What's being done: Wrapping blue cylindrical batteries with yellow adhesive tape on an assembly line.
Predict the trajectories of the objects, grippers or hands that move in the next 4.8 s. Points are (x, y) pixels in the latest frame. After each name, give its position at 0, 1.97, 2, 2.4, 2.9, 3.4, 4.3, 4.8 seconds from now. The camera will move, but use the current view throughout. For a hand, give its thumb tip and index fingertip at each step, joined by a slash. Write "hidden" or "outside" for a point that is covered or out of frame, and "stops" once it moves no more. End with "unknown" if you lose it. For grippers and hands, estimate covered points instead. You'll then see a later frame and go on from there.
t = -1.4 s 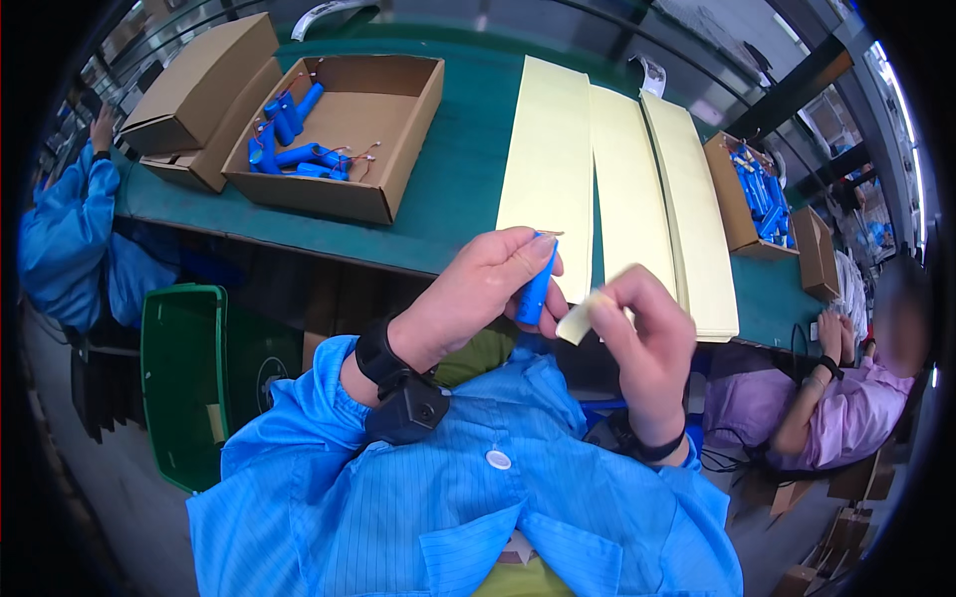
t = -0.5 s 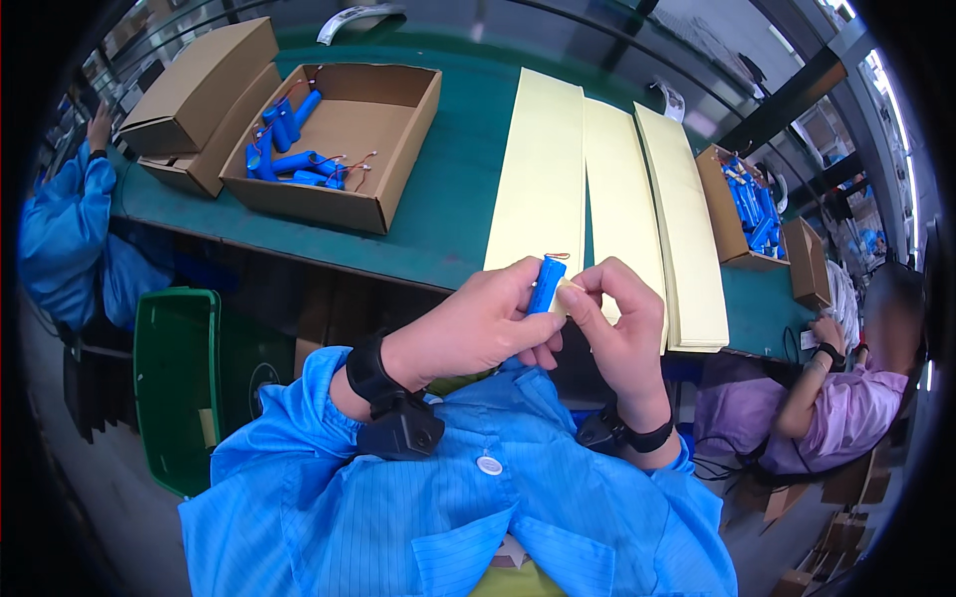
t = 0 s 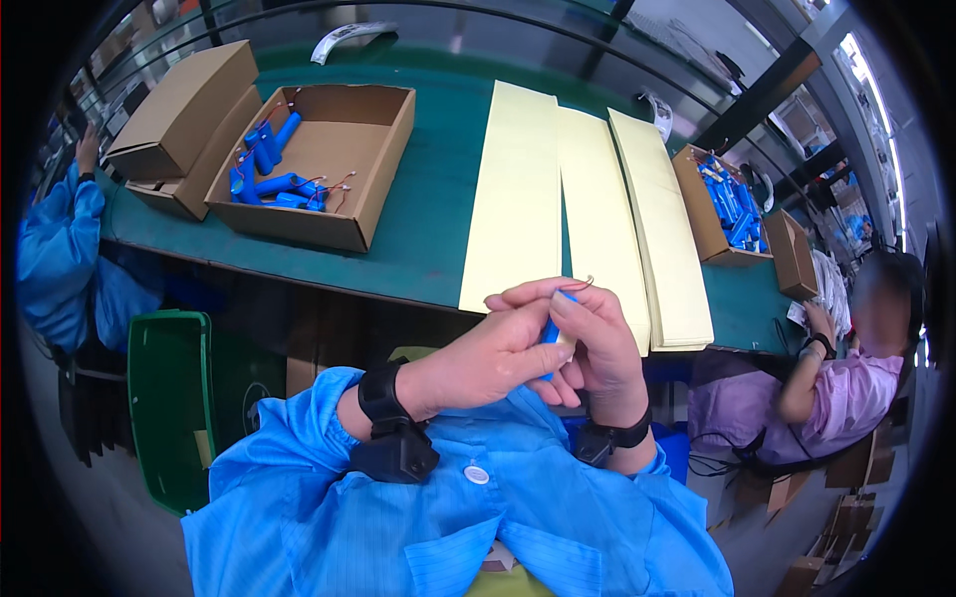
blue cylindrical battery: hidden hidden hidden (282, 120) (493, 268) (489, 265) (486, 266) (478, 259)
yellow tape strip: hidden hidden hidden hidden hidden (561, 312) (497, 272) (499, 262)
left hand: (573, 339)/(584, 316) (276, 179)/(281, 174) (275, 184)/(281, 181) (282, 127)/(278, 115) (496, 264)/(506, 274) (494, 266)/(500, 273) (484, 257)/(506, 270) (491, 269)/(499, 262)
right hand: (552, 301)/(515, 290) (763, 204)/(762, 194) (761, 212)/(758, 198) (566, 320)/(576, 286) (535, 295)/(546, 289) (577, 294)/(581, 291) (514, 256)/(519, 263) (515, 265)/(531, 248)

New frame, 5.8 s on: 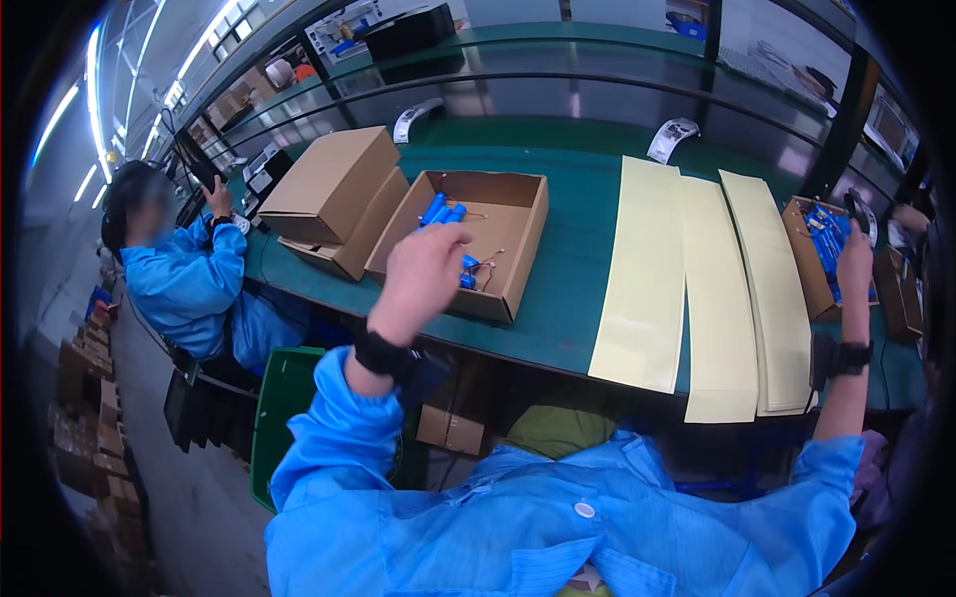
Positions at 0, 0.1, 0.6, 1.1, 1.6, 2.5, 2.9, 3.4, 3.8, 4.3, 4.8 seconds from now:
blue cylindrical battery: (456, 259) (457, 260) (419, 192) (584, 360) (586, 349) (604, 323) (605, 324) (597, 297) (653, 362) (852, 219) hidden
yellow tape strip: hidden hidden hidden hidden (666, 365) (617, 327) (618, 325) (611, 296) (657, 358) hidden hidden
left hand: (460, 248)/(464, 237) (450, 264)/(461, 251) (429, 209)/(431, 184) (589, 351)/(589, 339) (593, 336)/(595, 333) (596, 303)/(621, 309) (606, 311)/(622, 314) (603, 312)/(612, 301) (652, 357)/(667, 379) (560, 348)/(578, 366) (414, 217)/(423, 226)
right hand: (847, 233)/(850, 216) (836, 235)/(839, 218) (673, 360)/(679, 331) (638, 357)/(640, 351) (689, 353)/(689, 351) (627, 311)/(633, 312) (626, 311)/(632, 313) (652, 303)/(663, 273) (691, 344)/(628, 330) (852, 231)/(857, 210) (860, 234)/(870, 222)

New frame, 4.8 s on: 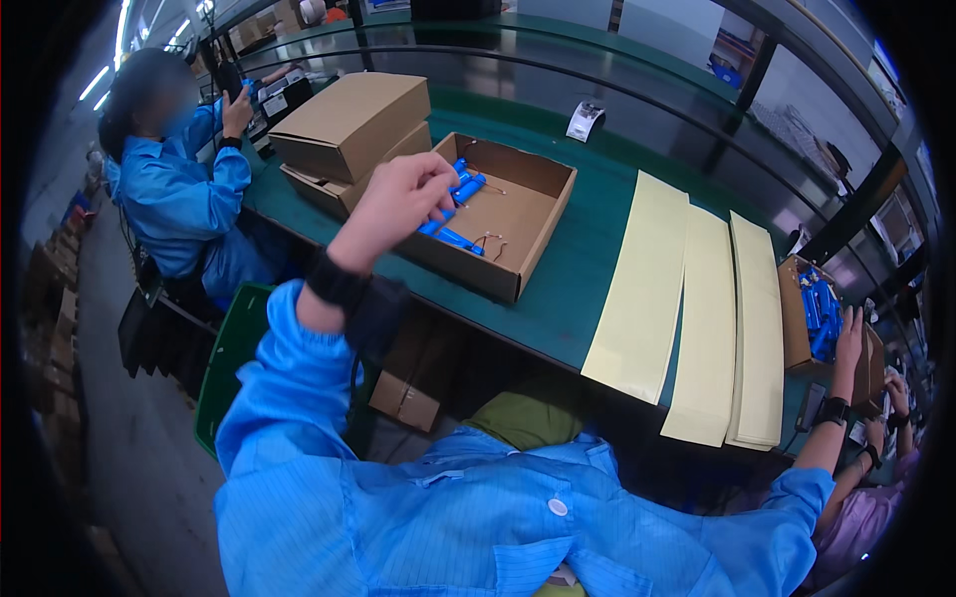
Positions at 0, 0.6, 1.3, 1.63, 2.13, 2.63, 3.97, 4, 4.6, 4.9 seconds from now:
blue cylindrical battery: (468, 188) (471, 160) (493, 195) (488, 113) (581, 300) (600, 308) (608, 333) (608, 330) (657, 397) (811, 293)
yellow tape strip: hidden hidden hidden hidden hidden (618, 366) (626, 338) (626, 335) (667, 397) hidden
left hand: (450, 175)/(454, 187) (469, 164)/(455, 156) (484, 202)/(495, 188) (498, 125)/(489, 119) (585, 288)/(596, 307) (609, 313)/(598, 319) (623, 344)/(622, 346) (621, 345)/(618, 347) (654, 385)/(673, 414) (613, 358)/(626, 390)
right hand: (844, 314)/(856, 307) (717, 383)/(723, 357) (613, 371)/(624, 354) (612, 360)/(619, 355) (617, 357)/(622, 353) (628, 370)/(638, 363) (645, 338)/(664, 315) (648, 336)/(667, 307) (695, 397)/(654, 380) (807, 292)/(816, 287)

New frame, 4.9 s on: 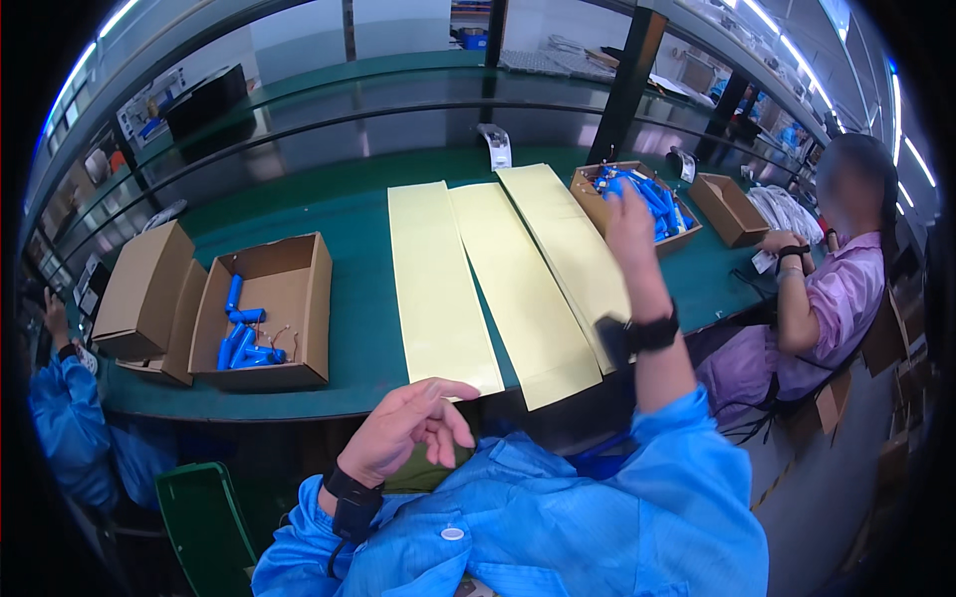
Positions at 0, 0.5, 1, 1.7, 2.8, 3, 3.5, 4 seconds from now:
blue cylindrical battery: (246, 315) (246, 315) (255, 310) (359, 327) (414, 356) (416, 357) (404, 348) (458, 410)
yellow tape strip: hidden hidden hidden hidden (432, 360) (431, 359) (418, 342) (457, 415)
left hand: (432, 381)/(471, 396) (295, 337)/(316, 338) (251, 305)/(250, 301) (361, 337)/(374, 333) (404, 342)/(437, 347) (406, 342)/(439, 349) (418, 357)/(423, 343) (444, 397)/(476, 382)
right hand: (610, 193)/(618, 182) (665, 181)/(677, 168) (532, 351)/(524, 331) (407, 380)/(414, 368) (438, 346)/(444, 334) (435, 344)/(444, 332) (471, 317)/(484, 262) (468, 399)/(430, 406)

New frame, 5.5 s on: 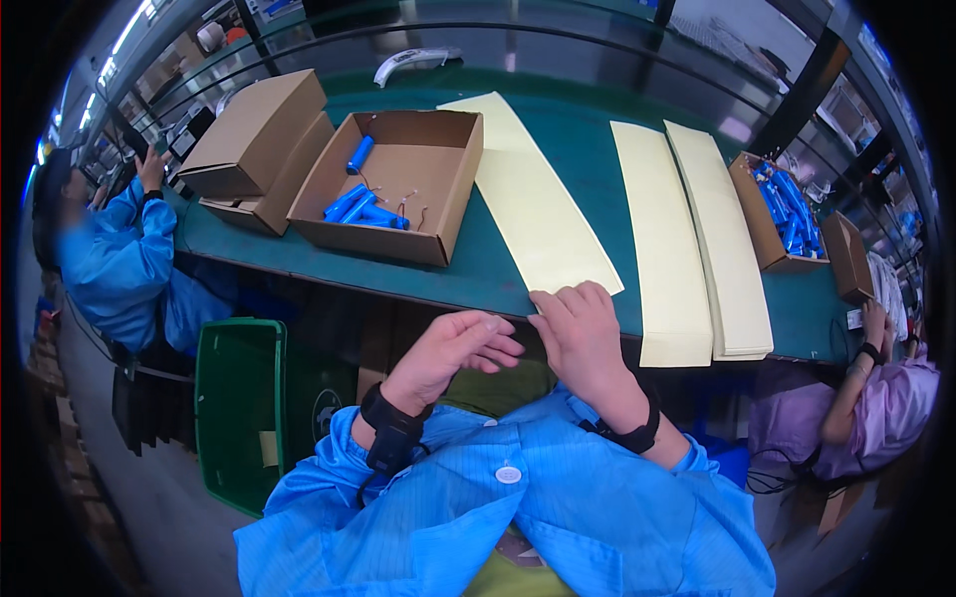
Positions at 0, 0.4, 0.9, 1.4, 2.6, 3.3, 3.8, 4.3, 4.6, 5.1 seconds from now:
blue cylindrical battery: (360, 154) (360, 154) (360, 154) (360, 154) (360, 154) (360, 154) (360, 154) (369, 133) (374, 120) (591, 306)
yellow tape strip: hidden hidden hidden hidden hidden (646, 360) (670, 348) (692, 336) (700, 349) (630, 328)
long yellow tape backing sheet: (533, 197) (519, 212) (335, 263) (290, 465) hidden hidden hidden hidden hidden hidden
long yellow tape backing sheet: (663, 239) (663, 239) (663, 239) (663, 239) (639, 256) (644, 262) (641, 244) stops
left hand: (494, 321)/(512, 331) (533, 305)/(562, 330) (259, 392)/(263, 333) (237, 448)/(241, 445) (623, 339)/(632, 324) (629, 348)/(643, 334) (634, 385)/(633, 375) (363, 149)/(358, 149) (373, 136)/(360, 131) (587, 308)/(602, 296)
right hand: (539, 322)/(540, 303) (560, 291)/(587, 274) (587, 347)/(576, 347) (569, 365)/(564, 362) (661, 367)/(676, 344) (669, 368)/(679, 366) (770, 332)/(772, 328) (706, 328)/(710, 328) (716, 342)/(720, 342) (654, 312)/(654, 305)

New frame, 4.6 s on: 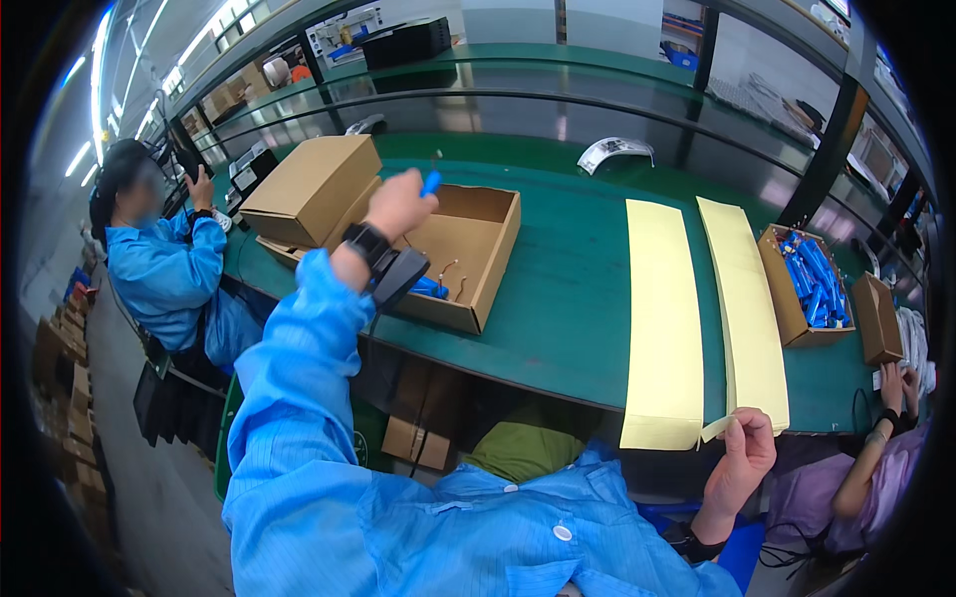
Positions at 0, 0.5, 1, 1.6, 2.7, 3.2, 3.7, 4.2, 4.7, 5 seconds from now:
blue cylindrical battery: (429, 185) (611, 383) (613, 398) (613, 395) hidden hidden hidden hidden hidden hidden
yellow tape strip: (715, 428) (644, 407) (623, 410) (626, 400) hidden hidden hidden hidden hidden hidden
yellow tape strip: hidden hidden hidden hidden hidden hidden hidden (669, 435) (775, 441) (736, 434)
long yellow tape backing sheet: (665, 324) (665, 324) (665, 324) (665, 324) (665, 324) (668, 336) (672, 349) (682, 345) (680, 338) (680, 338)
left hand: (427, 200)/(415, 193) (606, 386)/(623, 374) (612, 421)/(631, 397) (621, 410)/(625, 400) (590, 373)/(602, 383) (658, 411)/(667, 423) (652, 421)/(666, 410) (656, 420)/(670, 413) (606, 456)/(607, 458) (392, 249)/(387, 249)
right hand: (731, 421)/(735, 422) (668, 393)/(669, 387) (640, 400)/(639, 397) (636, 404)/(651, 387) (826, 286)/(839, 268) (692, 439)/(703, 409) (671, 451)/(690, 424) (677, 449)/(689, 437) (791, 447)/(797, 425) (749, 431)/(751, 415)

